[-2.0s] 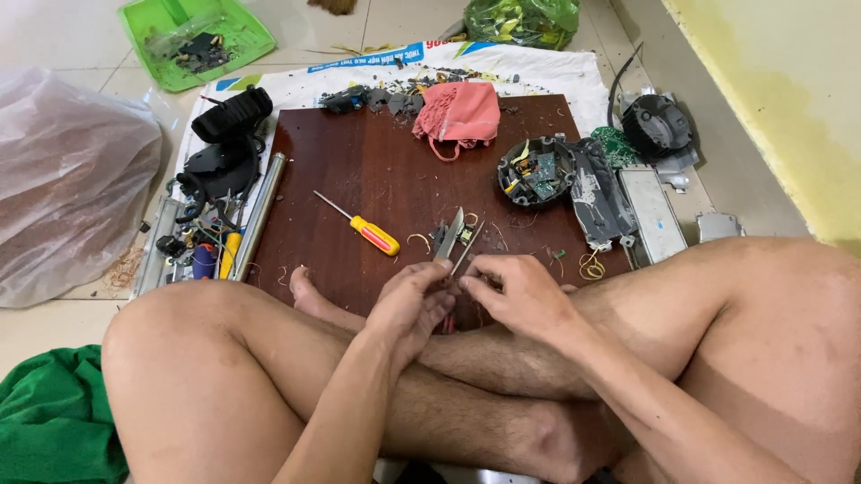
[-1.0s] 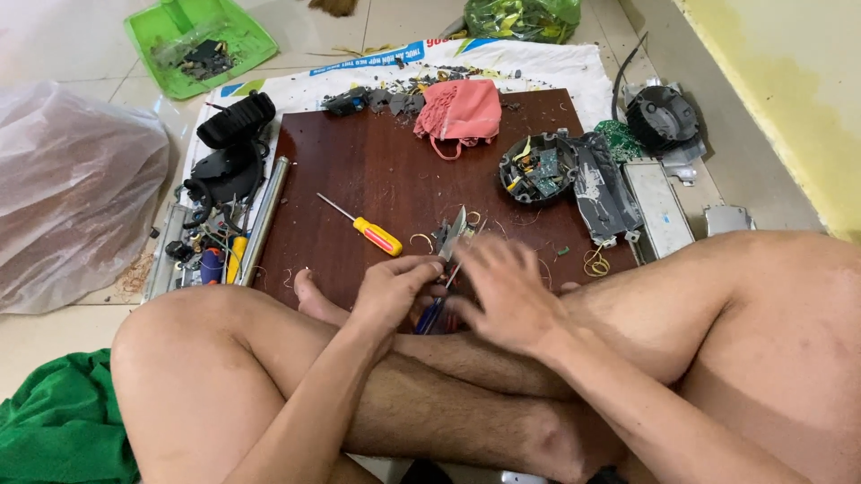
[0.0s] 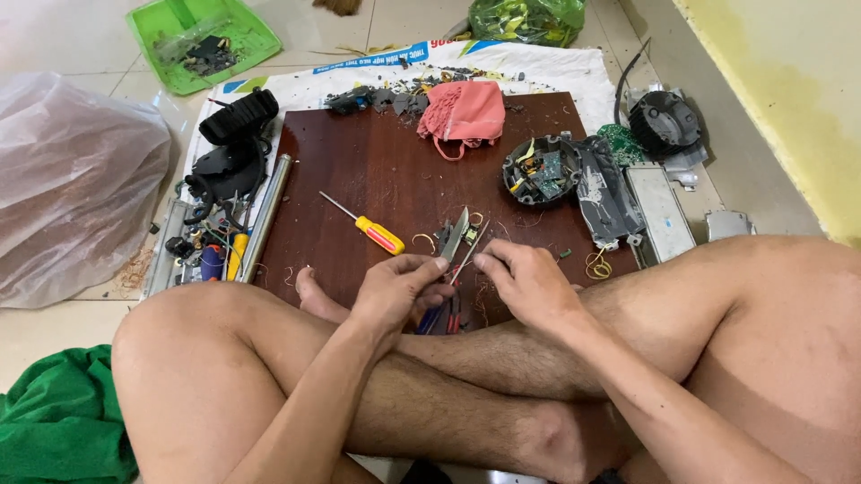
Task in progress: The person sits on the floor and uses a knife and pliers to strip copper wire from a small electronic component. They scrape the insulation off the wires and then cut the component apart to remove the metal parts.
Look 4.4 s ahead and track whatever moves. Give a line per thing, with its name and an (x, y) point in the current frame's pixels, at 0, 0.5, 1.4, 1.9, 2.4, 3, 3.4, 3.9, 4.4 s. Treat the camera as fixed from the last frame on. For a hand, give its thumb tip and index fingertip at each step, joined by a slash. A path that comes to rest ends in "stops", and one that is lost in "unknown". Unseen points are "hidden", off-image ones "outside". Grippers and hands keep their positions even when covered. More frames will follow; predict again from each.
left hand: (443, 265)/(431, 264) (444, 266)/(446, 269) (448, 282)/(454, 280) (448, 279)/(454, 274) (452, 290)/(458, 285) (442, 273)/(442, 276) (455, 288)/(446, 289) (455, 286)/(443, 288) (435, 268)/(428, 263)
right hand: (481, 263)/(478, 274) (499, 248)/(494, 260) (462, 303)/(453, 269) (459, 296)/(465, 292) (465, 286)/(470, 290) (479, 263)/(479, 268) (467, 304)/(455, 276) (458, 302)/(462, 295) (468, 283)/(472, 292)

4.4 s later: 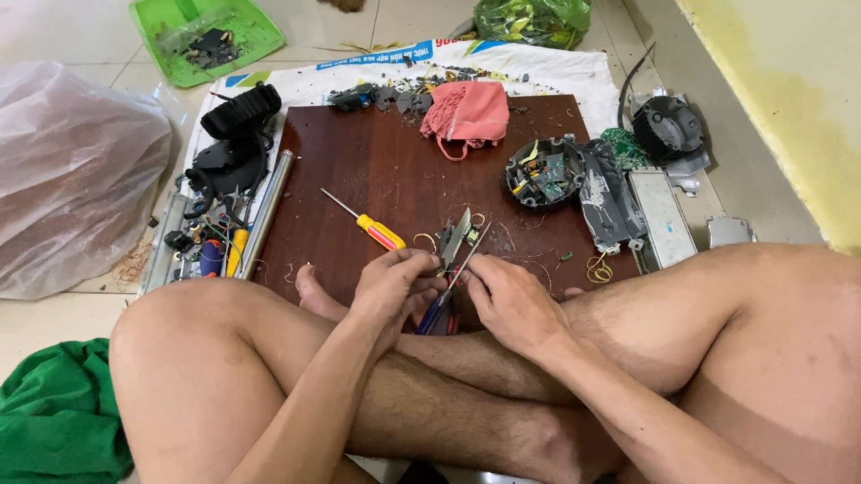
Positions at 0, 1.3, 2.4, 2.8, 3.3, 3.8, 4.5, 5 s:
left hand: (438, 263)/(430, 259) (438, 264)/(443, 263) (432, 255)/(429, 251) (427, 260)/(426, 252) (455, 275)/(460, 279) (448, 258)/(451, 263) (451, 263)/(448, 264) (463, 277)/(462, 276)
right hand: (471, 279)/(474, 288) (509, 246)/(506, 253) (480, 267)/(481, 286) (492, 258)/(491, 268) (464, 287)/(466, 277) (468, 279)/(467, 280) (470, 278)/(472, 281) (495, 252)/(487, 261)

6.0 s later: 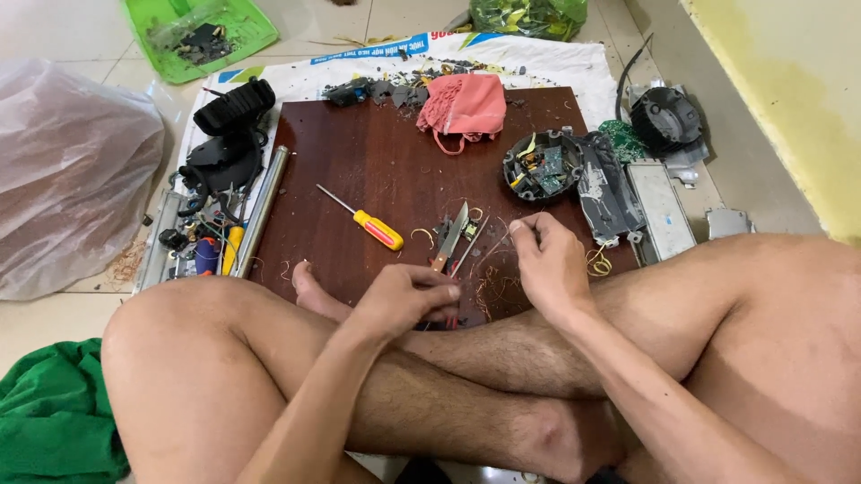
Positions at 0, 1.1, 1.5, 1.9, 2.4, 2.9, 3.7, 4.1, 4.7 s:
small black wire bobbin: hidden hidden hidden (446, 274) (444, 277) (443, 280) hidden hidden (330, 276)
left hand: (458, 293)/(456, 286) (426, 256)/(430, 263) (427, 271)/(430, 283) (442, 282)/(441, 272) (414, 252)/(413, 252) (451, 290)/(449, 270) (428, 265)/(430, 267) (439, 289)/(436, 281) (460, 274)/(457, 259)
right hand: (515, 230)/(508, 237) (471, 275)/(472, 275) (487, 250)/(485, 255) (509, 232)/(508, 238) (524, 225)/(524, 228) (451, 277)/(459, 207) (477, 258)/(476, 261) (518, 222)/(504, 230) (478, 257)/(471, 265)

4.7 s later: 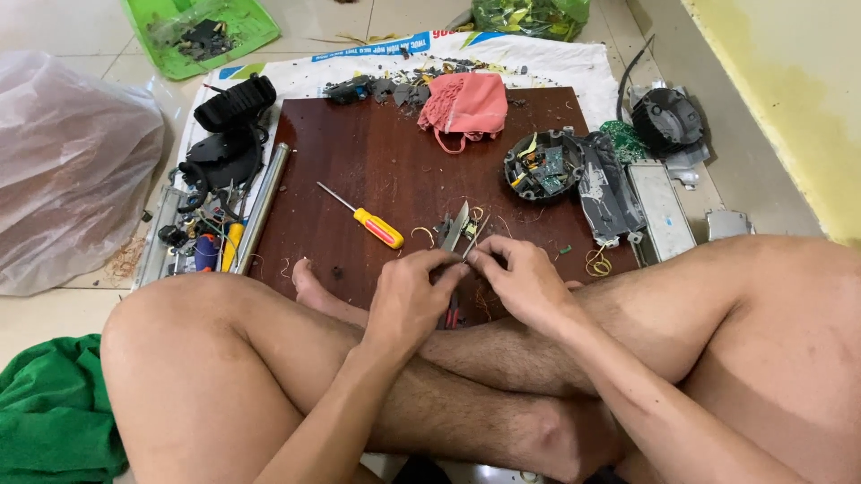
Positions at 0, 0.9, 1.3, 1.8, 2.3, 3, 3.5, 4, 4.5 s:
small yellow-taped transformer: (471, 230) (471, 230) (471, 230) (471, 230) (471, 230) (471, 230) (513, 214) (478, 234) (463, 243)
thin copper wire bundle: (478, 285) (490, 276) (512, 210) (474, 279) (379, 226) (133, 247) stops
wooden-handled knife: (447, 247) (447, 247) (447, 247) (447, 247) (447, 247) (447, 247) (439, 263) (440, 214) (422, 233)
blue-handled screwdriver: (465, 254) (465, 254) (465, 254) (465, 254) (465, 254) (465, 254) (438, 278) (437, 217) (424, 234)
red and black pliers: (448, 281) (448, 281) (448, 281) (448, 281) (448, 281) (448, 281) (435, 257) (415, 220) (403, 239)
left hand: (462, 272)/(458, 257) (412, 264)/(405, 253) (452, 261)/(422, 240) (496, 212)/(476, 208) (354, 168)/(369, 179) (331, 216)/(295, 209) (425, 297)/(410, 268) (449, 249)/(437, 236) (467, 255)/(458, 246)
right hand: (479, 256)/(472, 263) (507, 287)/(497, 253) (524, 192)/(526, 189) (481, 262)/(476, 249) (492, 219)/(498, 214) (493, 256)/(504, 251) (498, 228)/(507, 216) (495, 232)/(486, 222) (475, 253)/(473, 235)

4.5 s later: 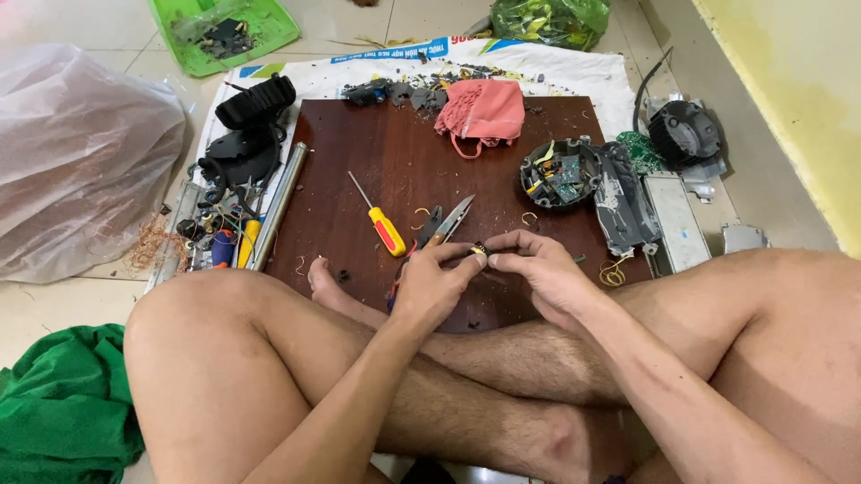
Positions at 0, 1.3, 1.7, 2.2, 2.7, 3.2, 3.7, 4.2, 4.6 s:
small yellow-taped transformer: (480, 251) (477, 263) (477, 260) (494, 250) (502, 240) (517, 226) (513, 233) (499, 228) (521, 221)
wooden-handled knife: (435, 241) (435, 241) (435, 241) (438, 239) (405, 235) (473, 271) (382, 214) (343, 209) (343, 209)
blue-handled screwdriver: (443, 239) (443, 239) (443, 239) (443, 239) (450, 266) (472, 262) (387, 220) (355, 226) (355, 226)
red and black pliers: (418, 245) (418, 245) (418, 245) (418, 245) (418, 245) (418, 245) (418, 245) (432, 245) (450, 251)
left hand: (484, 263)/(473, 253) (469, 267)/(471, 258) (466, 260)/(462, 253) (445, 267)/(432, 258) (404, 249)/(396, 255) (500, 296)/(447, 285) (383, 246)/(366, 245) (435, 279)/(405, 258) (431, 269)/(415, 262)
right hand: (491, 261)/(489, 242) (482, 261)/(478, 264) (485, 263)/(481, 256) (494, 253)/(499, 246) (505, 239)/(511, 236) (517, 232)/(530, 229) (513, 240)/(523, 235) (504, 237)/(511, 227) (532, 226)/(530, 223)

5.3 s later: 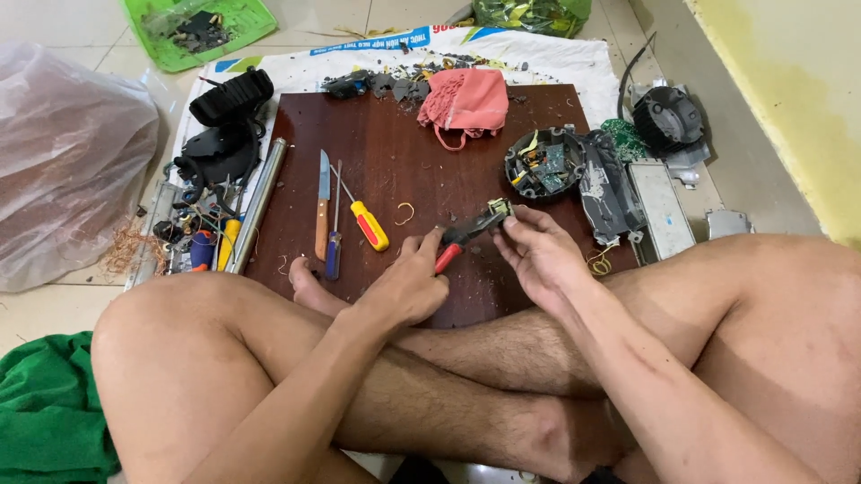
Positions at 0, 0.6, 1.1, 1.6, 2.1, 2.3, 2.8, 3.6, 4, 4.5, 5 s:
small yellow-taped transformer: (500, 210) (459, 202) (488, 150) (480, 154) (478, 225) (480, 230) (487, 233) (475, 237) (484, 241) (478, 246) (476, 237)
red and black pliers: (449, 250) (430, 243) (486, 197) (485, 196) (451, 259) (448, 263) (445, 263) (424, 250) (429, 245) stops
left hand: (435, 283)/(437, 234) (436, 260)/(425, 252) (483, 233)/(474, 223) (479, 236)/(472, 231) (442, 282)/(427, 270) (439, 286)/(428, 271) (438, 283)/(431, 266) (406, 267)/(406, 247) (413, 269)/(414, 243) (416, 269)/(418, 241) (424, 267)/(418, 250)
right hand: (508, 219)/(515, 209) (457, 271)/(468, 219) (442, 291)/(442, 253) (449, 292)/(447, 256) (492, 237)/(486, 224) (489, 237)/(483, 232) (494, 236)/(485, 239) (488, 240)/(485, 234) (485, 241)/(492, 231) (479, 249)/(487, 240) (484, 232)/(485, 233)

